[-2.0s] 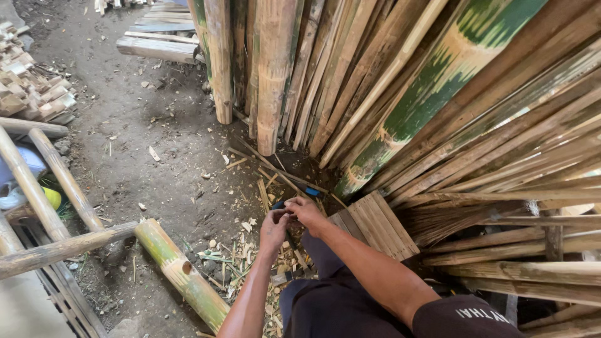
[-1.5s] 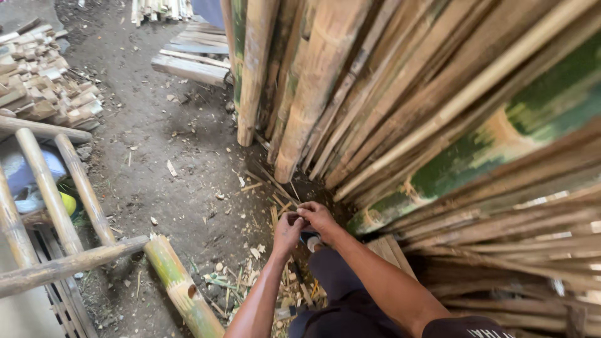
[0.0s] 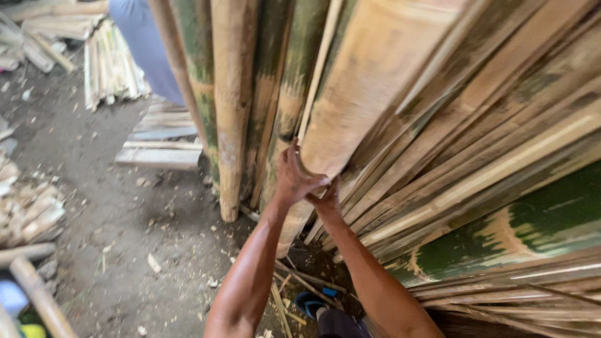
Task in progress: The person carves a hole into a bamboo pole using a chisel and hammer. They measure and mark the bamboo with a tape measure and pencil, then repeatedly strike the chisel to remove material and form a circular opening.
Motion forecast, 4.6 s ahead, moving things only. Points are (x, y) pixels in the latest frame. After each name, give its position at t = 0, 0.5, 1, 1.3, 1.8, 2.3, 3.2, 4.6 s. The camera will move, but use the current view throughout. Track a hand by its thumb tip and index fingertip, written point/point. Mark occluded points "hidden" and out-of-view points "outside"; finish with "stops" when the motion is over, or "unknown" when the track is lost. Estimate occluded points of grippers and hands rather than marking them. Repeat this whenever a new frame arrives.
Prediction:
thick tan bamboo pole: (343, 113) (346, 171) outside outside outside (186, 315) (236, 322) (241, 326)
left hand: (324, 184)/(294, 145) (327, 233)/(289, 187) outside outside outside outside outside outside
right hand: (303, 196)/(334, 171) (321, 231)/(330, 199) outside/(136, 326) outside outside (207, 305)/(196, 299) (262, 306)/(252, 304) (258, 308)/(242, 306)

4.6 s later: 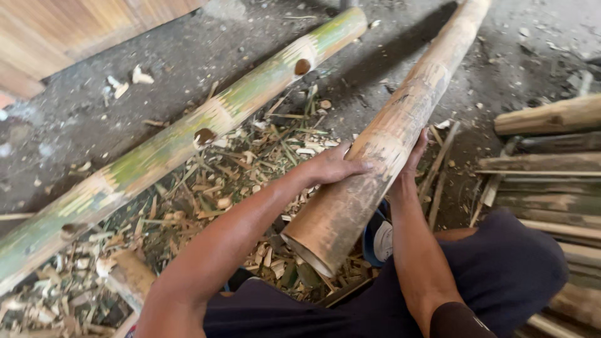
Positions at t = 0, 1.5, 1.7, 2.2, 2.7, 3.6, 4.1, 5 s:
thick tan bamboo pole: (399, 122) (285, 165) (281, 170) (285, 169) (266, 181) stops
yellow pencil: hidden (328, 272) (328, 272) (328, 272) (328, 272) (119, 315) outside (243, 251)
left hand: (375, 167)/(360, 148) (218, 246)/(207, 203) (205, 241)/(199, 204) (246, 223)/(240, 211) (249, 229)/(243, 213) outside outside (165, 298)/(161, 288)
right hand: (427, 130)/(400, 116) (280, 205)/(260, 170) (268, 212)/(248, 179) (303, 260)/(315, 256) (303, 270)/(305, 265) (116, 321)/(118, 314) outside (239, 266)/(240, 258)

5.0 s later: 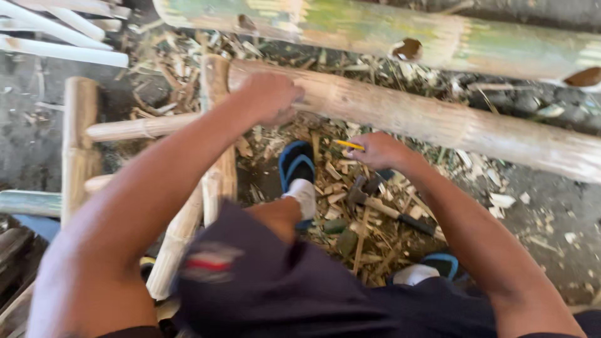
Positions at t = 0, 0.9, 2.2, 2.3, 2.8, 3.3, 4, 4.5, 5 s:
yellow pencil: (351, 146) (289, 121) (334, 114) (371, 110) (426, 145) (364, 180) (397, 155) (423, 136) (481, 105)
black and yellow tape measure: hidden hidden hidden hidden (338, 233) (338, 233) (386, 177) (424, 133) (474, 119)
small bamboo frame with two rungs: (146, 155) (83, 140) (109, 131) stops
left hand: (289, 116)/(291, 105) (182, 175)/(178, 167) (279, 111)/(281, 95) (315, 102)/(319, 88) (416, 136)/(408, 136) (424, 103)/(414, 103) (374, 143)/(374, 140) (402, 111)/(397, 116) (452, 123)/(450, 108)
right hand: (349, 153)/(351, 148) (281, 133)/(288, 131) (338, 116)/(335, 111) (375, 116)/(372, 110) (430, 153)/(427, 152) (379, 187)/(378, 189) (328, 230)/(330, 219) (398, 148)/(421, 137) (466, 117)/(468, 110)

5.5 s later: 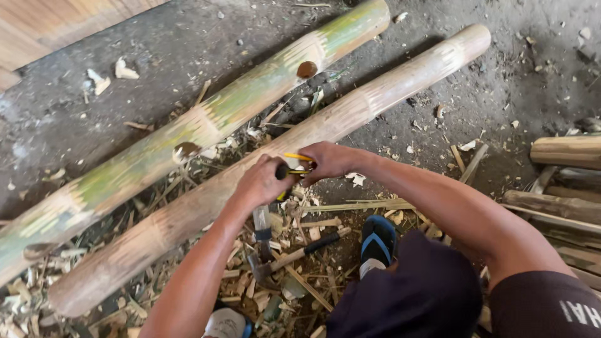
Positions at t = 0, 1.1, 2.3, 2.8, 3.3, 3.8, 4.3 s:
yellow pencil: (300, 157) (435, 74) (452, 65) (452, 64) (440, 72) (470, 83) (429, 77)
black and yellow tape measure: (284, 181) (365, 120) (365, 113) (360, 118) (358, 120) (380, 134) (327, 146)
left hand: (294, 182)/(283, 173) (358, 113)/(346, 126) (349, 108)/(337, 123) (346, 112)/(334, 127) (345, 113)/(331, 127) (379, 127)/(377, 142) (322, 136)/(312, 139)
right hand: (306, 186)/(310, 168) (419, 75)/(419, 82) (430, 73)/(428, 71) (429, 74)/(429, 73) (428, 81)/(432, 79) (461, 76)/(449, 78) (411, 82)/(410, 87)

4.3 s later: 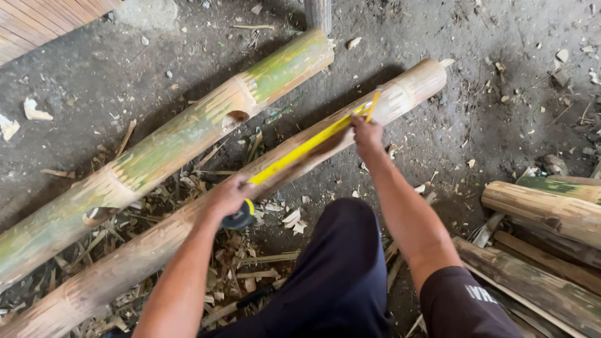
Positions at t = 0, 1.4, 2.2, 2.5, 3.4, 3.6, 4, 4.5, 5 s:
yellow pencil: (372, 107) (354, 114) (356, 118) (357, 116) (227, 228) (230, 227) (231, 226) (262, 171) (382, 100)
black and yellow tape measure: (239, 215) (212, 235) (189, 255) (188, 256) (194, 259) (193, 258) (195, 259) (199, 225) (302, 170)
left hand: (251, 184)/(245, 184) (218, 206)/(205, 206) (188, 231)/(176, 231) (193, 228)/(180, 227) (192, 234)/(178, 235) (192, 235)/(181, 235) (194, 235)/(179, 235) (204, 218)/(197, 214) (307, 138)/(303, 144)
right hand: (353, 113)/(353, 118) (337, 126)/(340, 129) (335, 128)/(340, 131) (340, 126)/(344, 129) (206, 234)/(205, 228) (213, 231)/(213, 224) (213, 229)/(215, 225) (241, 184)/(242, 189) (361, 109)/(361, 107)

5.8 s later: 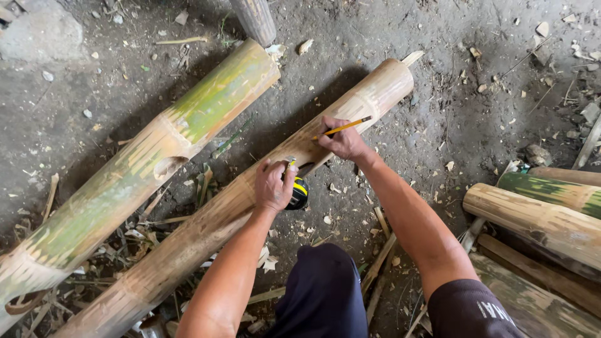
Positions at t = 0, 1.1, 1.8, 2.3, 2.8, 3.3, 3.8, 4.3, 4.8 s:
yellow pencil: (344, 128) (337, 147) (334, 119) (203, 185) outside outside outside outside outside
black and yellow tape measure: (295, 193) (220, 264) (234, 244) (152, 303) outside outside outside outside outside
left hand: (295, 166)/(292, 164) (238, 239)/(236, 221) (243, 219)/(241, 215) (158, 270)/(149, 263) outside outside outside outside outside
right hand: (323, 139)/(327, 135) (323, 162)/(318, 176) (320, 137)/(321, 146) (194, 199)/(211, 208) outside outside outside outside outside

